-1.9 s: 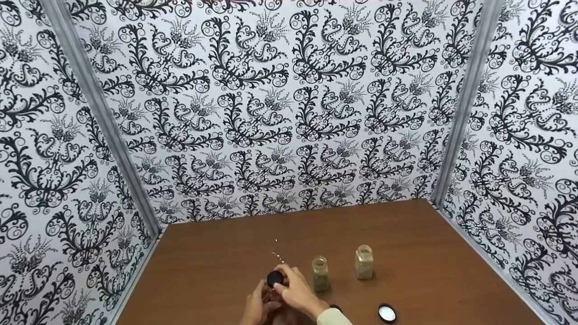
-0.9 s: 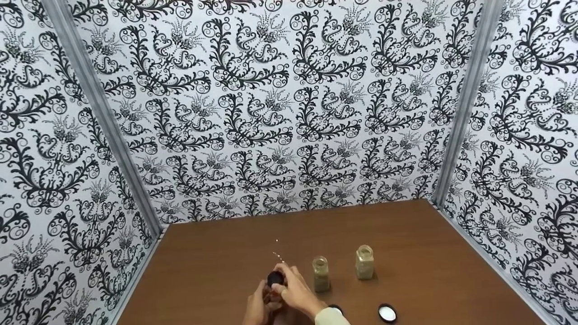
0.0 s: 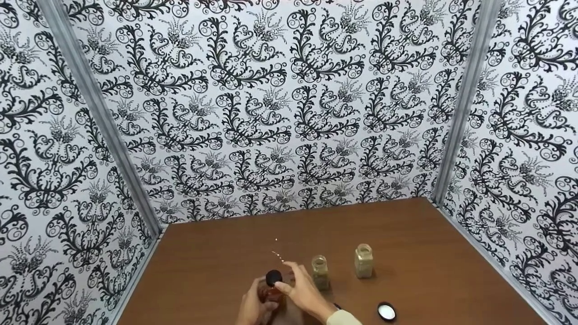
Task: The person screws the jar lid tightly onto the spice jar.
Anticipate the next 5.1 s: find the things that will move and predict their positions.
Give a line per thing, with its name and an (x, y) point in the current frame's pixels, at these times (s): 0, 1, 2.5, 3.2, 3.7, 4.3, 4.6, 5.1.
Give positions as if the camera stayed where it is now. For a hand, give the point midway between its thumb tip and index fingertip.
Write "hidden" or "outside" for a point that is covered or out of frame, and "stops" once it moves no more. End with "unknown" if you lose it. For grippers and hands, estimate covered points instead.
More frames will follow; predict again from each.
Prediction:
black jar lid: (334, 309) (334, 309) (334, 309) (334, 308) (330, 273) (320, 260) (320, 262) (320, 265)
left hand: (276, 292) (300, 264) (323, 271) stops
right hand: (280, 276) (324, 288) (329, 311) (329, 310) (324, 276) (320, 265) stops

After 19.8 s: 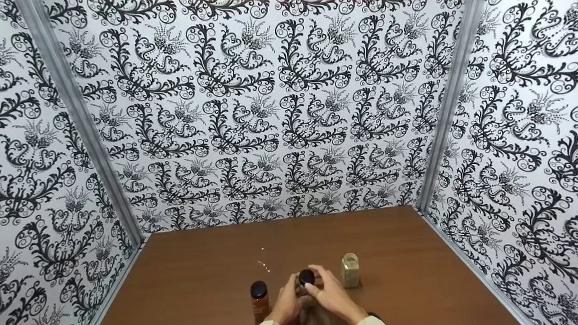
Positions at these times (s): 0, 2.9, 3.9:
black jar lid: (374, 316) (372, 308) (352, 260)
left hand: (311, 287) (353, 270) (351, 276)
right hand: (308, 279) (370, 311) (353, 264)

